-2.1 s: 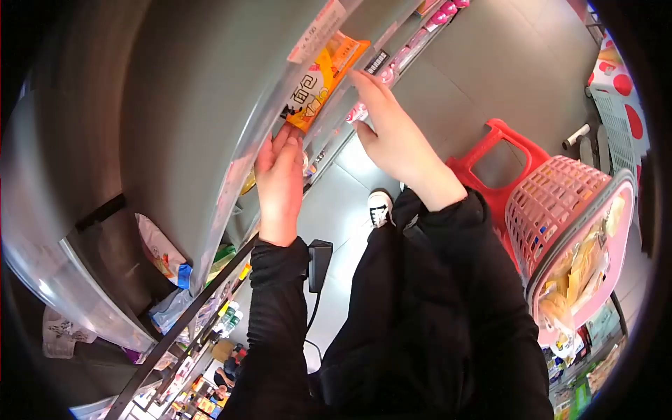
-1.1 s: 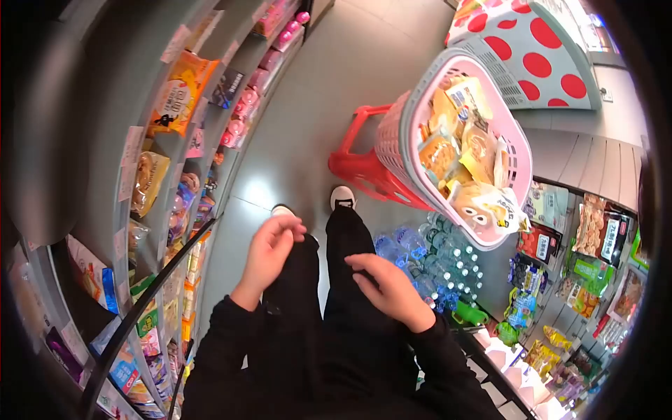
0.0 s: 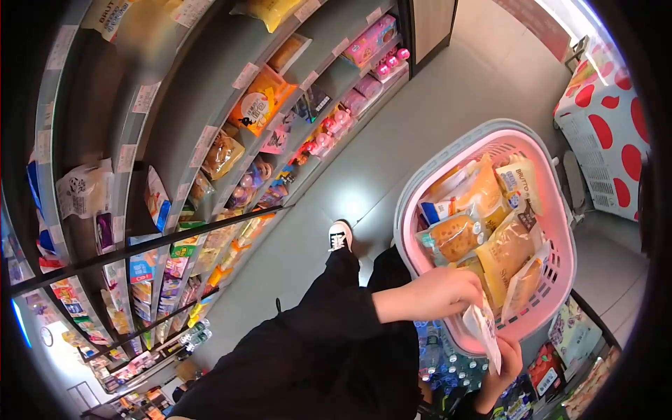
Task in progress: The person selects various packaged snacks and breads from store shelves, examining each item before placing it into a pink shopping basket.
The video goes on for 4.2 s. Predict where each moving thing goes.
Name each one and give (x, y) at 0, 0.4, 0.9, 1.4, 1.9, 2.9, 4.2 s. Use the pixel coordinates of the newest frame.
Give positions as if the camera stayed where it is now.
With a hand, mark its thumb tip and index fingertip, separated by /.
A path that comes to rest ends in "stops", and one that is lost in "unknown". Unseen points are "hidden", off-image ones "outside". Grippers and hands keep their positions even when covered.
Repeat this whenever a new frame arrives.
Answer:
white snack pack with cartoon eyes: (483, 329) (465, 304) (336, 72) (341, 1) outside outside (494, 48)
left hand: (462, 307)/(475, 305) (398, 303)/(422, 289) (303, 108)/(322, 90) (324, 27)/(335, 31) (326, 13)/(335, 13) outside (457, 249)/(471, 245)
right hand: (488, 351)/(496, 340) (516, 315)/(529, 292) (399, 107)/(404, 67) (344, 69)/(361, 46) (348, 42)/(368, 26) (358, 31)/(371, 14) (488, 286)/(512, 270)

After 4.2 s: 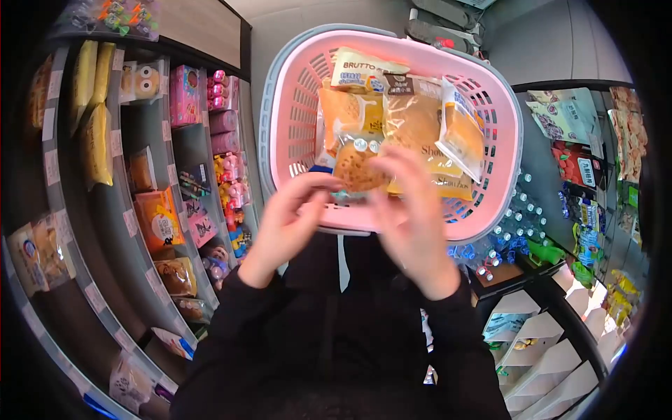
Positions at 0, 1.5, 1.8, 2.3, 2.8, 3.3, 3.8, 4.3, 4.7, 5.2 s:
white and blue pork floss bread pack: (461, 132) (263, 294) (257, 314) (231, 319) (216, 294) (183, 219) (154, 171) (161, 163) (152, 167) (152, 167)
left hand: (324, 196)/(334, 179) (235, 332)/(244, 301) (235, 340)/(238, 316) (222, 340)/(221, 318) (209, 309)/(210, 292) (178, 234)/(182, 224) (139, 183)/(142, 175) (146, 180)/(148, 176) (159, 202)/(149, 199) (206, 273)/(204, 264)
right hand: (379, 197)/(382, 162) (265, 329)/(246, 298) (242, 327)/(239, 310) (225, 333)/(220, 315) (223, 312)/(222, 290) (198, 223)/(200, 208) (159, 173)/(158, 151) (167, 191)/(157, 174) (174, 200)/(164, 184) (222, 267)/(217, 260)

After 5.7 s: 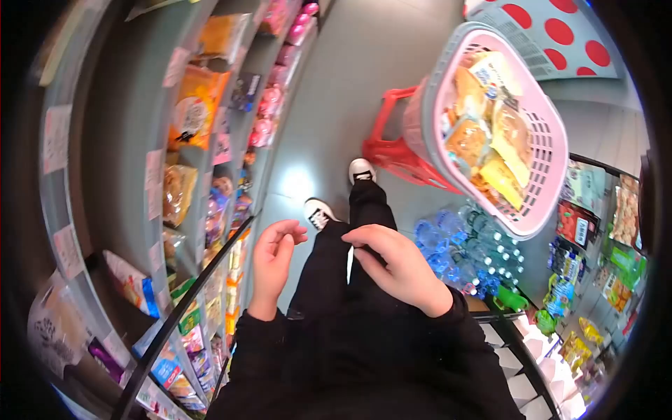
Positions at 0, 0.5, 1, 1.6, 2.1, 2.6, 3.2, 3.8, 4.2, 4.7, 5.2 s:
yellow Showhos bread pack with brown label: (511, 139) (511, 139) (512, 128) (523, 142) (242, 235) (187, 222) (190, 199) (182, 189) stops
second yellow Showhos bread pack with brown label: (502, 180) (502, 180) (502, 180) (502, 180) (502, 180) (502, 180) (502, 180) (502, 180) (502, 180) (507, 148) (520, 140)
left hand: (290, 235)/(296, 224) (490, 147)/(499, 131) (510, 148)/(500, 134) (511, 189)/(492, 162) (246, 266)/(251, 248) (175, 238)/(175, 232) (192, 220)/(182, 215) (268, 237)/(269, 224) (437, 166)/(449, 151) (483, 162)/(490, 144) (512, 145)/(493, 139)
right hand: (362, 254)/(354, 239) (528, 166)/(536, 144) (531, 150)/(522, 146) (556, 179)/(549, 156) (277, 241)/(269, 207) (194, 201)/(182, 180) (194, 180)/(179, 165) (351, 226)/(340, 205) (515, 178)/(512, 160) (496, 176)/(495, 164) (551, 161)/(554, 159)

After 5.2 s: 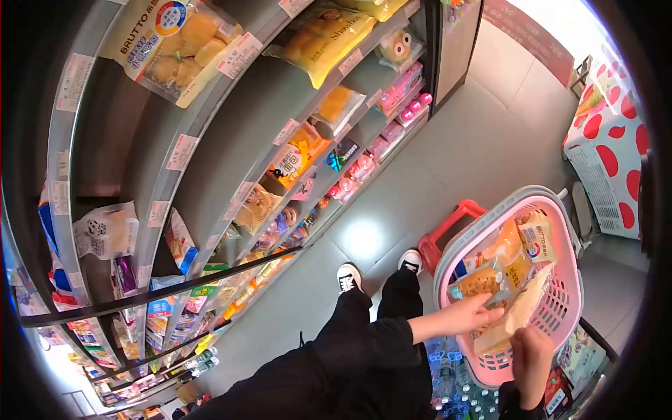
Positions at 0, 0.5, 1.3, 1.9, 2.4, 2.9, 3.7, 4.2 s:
second yellow Showhos bread pack with brown label: (514, 311) (497, 306) (370, 240) (317, 167) (301, 62) (329, 40) (316, 35) (316, 35)
clear and teal round pastry pack: (478, 285) (478, 285) (478, 285) (478, 285) (478, 285) (478, 285) (478, 285) (479, 306)
left hand: (498, 314)/(495, 299) (479, 331)/(491, 301) (333, 279)/(351, 241) (281, 208)/(297, 187) (267, 83)/(272, 74) (284, 64)/(291, 59) (459, 283)/(472, 275) (412, 331)/(420, 319)
right hand: (518, 342)/(520, 342) (437, 364)/(438, 357) (439, 301)/(437, 269) (413, 197)/(406, 175) (305, 64)/(332, 44) (301, 50)/(331, 31) (512, 294)/(522, 282) (500, 316)/(508, 313)

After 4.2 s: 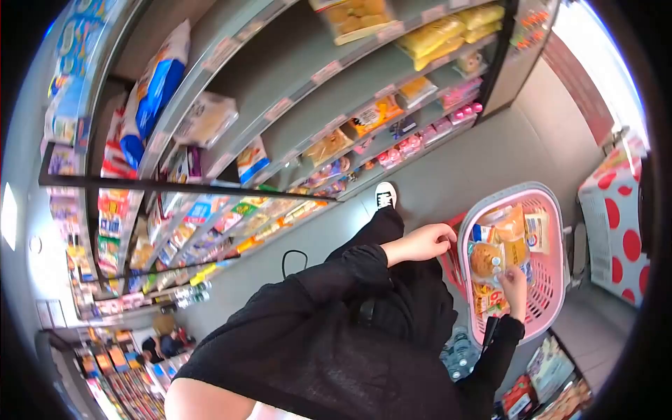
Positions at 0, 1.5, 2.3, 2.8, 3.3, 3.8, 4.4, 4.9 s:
clear and teal round pastry pack: (487, 260) (300, 193) (288, 177) (288, 175) stops
long orange and yellow bread pack: (512, 237) (512, 237) (512, 237) (512, 237) (512, 237) (512, 237) (513, 247) (521, 252)
left hand: (448, 246)/(454, 240) (288, 194)/(294, 187) (281, 171)/(281, 167) (280, 171)/(280, 167) (329, 207)/(330, 195) (470, 227)/(481, 225) (485, 256)/(493, 252) (470, 262)/(478, 263)
right hand: (501, 276)/(507, 276) (303, 203)/(312, 193) (292, 173)/(289, 164) (297, 183)/(293, 165) (347, 226)/(347, 221) (510, 264)/(516, 256) (518, 269)/(516, 270) (525, 284)/(529, 274)

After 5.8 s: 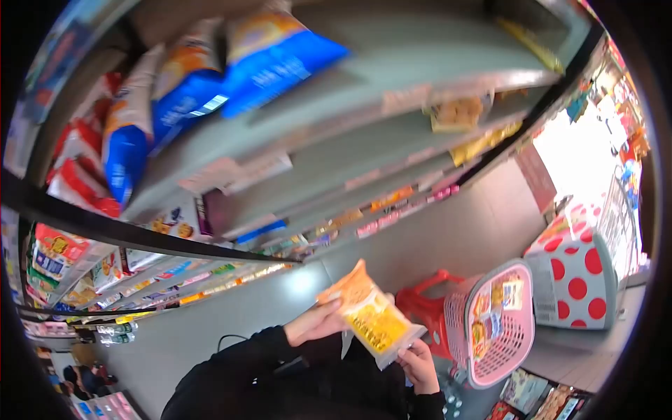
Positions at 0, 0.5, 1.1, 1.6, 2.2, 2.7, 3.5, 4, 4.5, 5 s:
long orange and yellow bread pack: (371, 314) (332, 320) (389, 271) (459, 203) (471, 28) (468, 49) stops
left hand: (340, 302)/(358, 291) (266, 331)/(288, 314) (334, 290)/(346, 260) (439, 212)/(430, 199) (470, 16)/outside (466, 49)/(459, 30) (358, 301)/(361, 275) (342, 339)/(352, 318) (408, 335)/(415, 318) (454, 324)/(451, 311)
right hand: (401, 353)/(399, 341) (394, 342)/(389, 340) (465, 295)/(463, 272) (523, 215)/(513, 196) (540, 47)/(532, 35) (534, 59)/(528, 47) (423, 286)/(417, 270) (423, 364)/(423, 353) (499, 333)/(500, 326) (504, 305)/(501, 308)

